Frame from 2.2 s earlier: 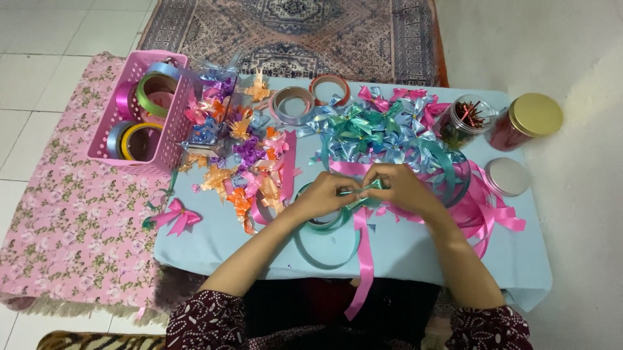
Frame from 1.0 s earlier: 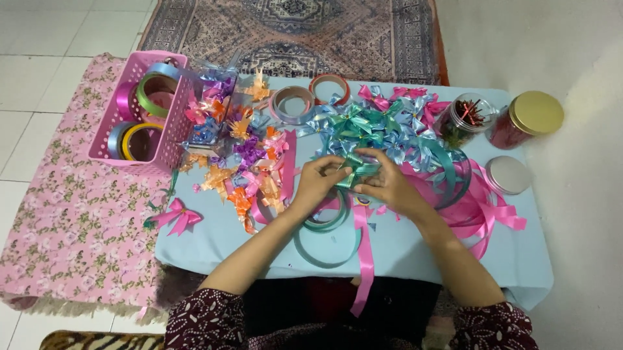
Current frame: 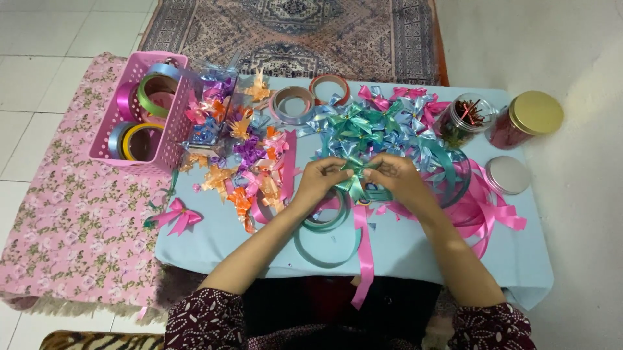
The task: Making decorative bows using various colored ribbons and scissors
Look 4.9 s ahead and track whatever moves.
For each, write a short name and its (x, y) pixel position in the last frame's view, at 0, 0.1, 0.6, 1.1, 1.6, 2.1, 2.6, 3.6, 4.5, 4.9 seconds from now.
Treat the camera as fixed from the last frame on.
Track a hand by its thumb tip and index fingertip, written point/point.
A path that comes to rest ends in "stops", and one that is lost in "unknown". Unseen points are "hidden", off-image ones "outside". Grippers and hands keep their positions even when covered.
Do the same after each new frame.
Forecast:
left hand: (350, 175)/(348, 166) (349, 174)/(347, 165) (354, 180)/(351, 173) (355, 187)/(354, 185) (346, 170)/(343, 172) (346, 169)/(343, 167) (346, 171)/(344, 170) (344, 166)/(338, 174) (345, 169)/(337, 177) (344, 168)/(334, 177)
right hand: (366, 174)/(365, 171) (365, 175)/(364, 172) (362, 178)/(362, 170) (361, 179)/(362, 172) (359, 182)/(366, 142) (362, 182)/(367, 145) (363, 182)/(367, 147) (489, 117)/(489, 106) (476, 127)/(470, 120) (497, 112)/(498, 107)

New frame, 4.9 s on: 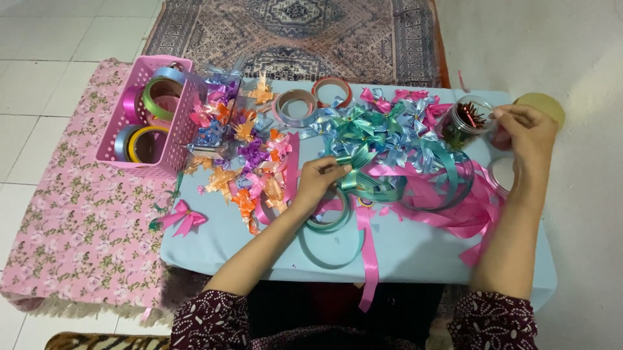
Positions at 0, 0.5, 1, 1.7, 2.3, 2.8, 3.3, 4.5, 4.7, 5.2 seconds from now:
gold twist tie: (490, 111) (483, 110) (358, 174) (357, 171) (357, 174) (359, 177) (353, 171) stops
left hand: (347, 169)/(337, 178) (347, 168)/(339, 178) (347, 170)/(345, 167) (350, 174)/(351, 168) (349, 174)/(351, 166) (355, 177)/(360, 168) (347, 170)/(351, 162) stops
right hand: (500, 113)/(501, 109) (490, 117)/(493, 107) (365, 179)/(365, 172) (365, 177)/(367, 172) (363, 179)/(364, 176) (359, 183)/(358, 176) (359, 176)/(360, 167) (353, 173)/(358, 171) (353, 173)/(358, 171) (356, 169)/(361, 170)

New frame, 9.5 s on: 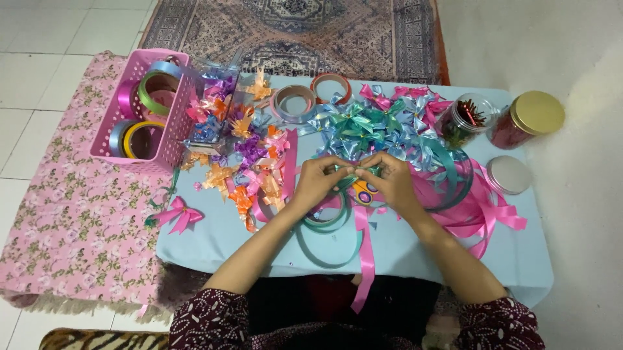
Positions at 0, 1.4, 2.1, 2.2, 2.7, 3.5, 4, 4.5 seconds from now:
left hand: (349, 171)/(351, 166) (351, 173)/(353, 170) (352, 174)/(352, 169) (352, 175)/(354, 169) (349, 173)/(350, 170) (353, 176)/(354, 173) (356, 176)/(356, 172) (353, 172)/(349, 153)

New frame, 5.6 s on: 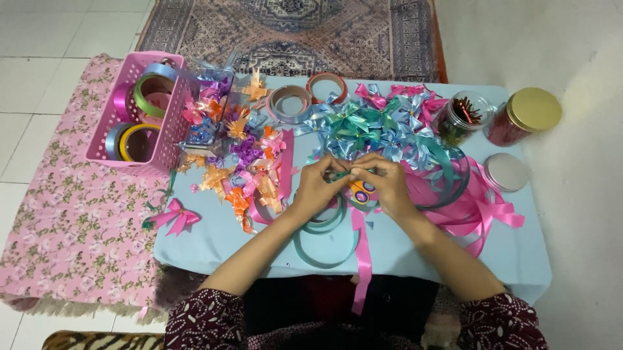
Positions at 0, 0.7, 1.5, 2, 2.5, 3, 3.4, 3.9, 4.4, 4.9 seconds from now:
teal green ribbon bow: (348, 175) (351, 161) (348, 158) (350, 166) (346, 173) stops
left hand: (355, 177)/(343, 174) (345, 167)/(342, 158) (343, 163)/(340, 157) (347, 170)/(345, 165) (350, 171)/(349, 166) (350, 171)/(347, 166) (349, 169)/(348, 165) (344, 173)/(351, 167) (349, 176)/(352, 164) (349, 162)/(353, 157)
right hand: (350, 173)/(352, 169) (355, 168)/(356, 152) (355, 166)/(358, 166) (354, 174)/(355, 152) (357, 167)/(350, 164) (347, 175)/(347, 163) (349, 174)/(350, 167) (351, 174)/(351, 170) (354, 170)/(352, 168) (356, 169)/(357, 166)

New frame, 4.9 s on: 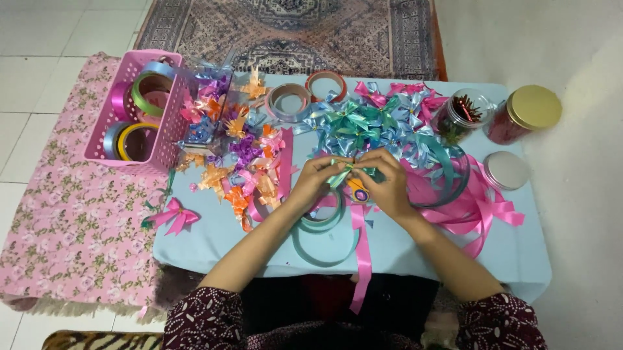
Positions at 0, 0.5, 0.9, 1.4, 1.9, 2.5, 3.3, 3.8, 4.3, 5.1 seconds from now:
teal green ribbon bow: (347, 172) (347, 171) (346, 172) (346, 171) (347, 174) (354, 173) (363, 187) (370, 196) (372, 182) (345, 170)
gold twist tie: (349, 167) hidden hidden hidden hidden hidden hidden (355, 182) (351, 179) (346, 173)
left hand: (347, 161)/(352, 157) (347, 170)/(350, 161) (343, 171)/(346, 165) (345, 168)/(345, 161) (344, 173)/(347, 167) (347, 173)/(353, 169) (353, 183)/(350, 188) (357, 195)/(351, 196) (351, 182)/(354, 182) (347, 169)/(343, 166)
right hand: (354, 169)/(355, 165) (350, 168)/(352, 166) (349, 170)/(349, 167) (348, 173)/(345, 165) (351, 171)/(350, 171) (352, 167)/(354, 163) (356, 176)/(355, 175) (362, 183)/(357, 183) (361, 179)/(358, 180) (352, 178)/(348, 178)

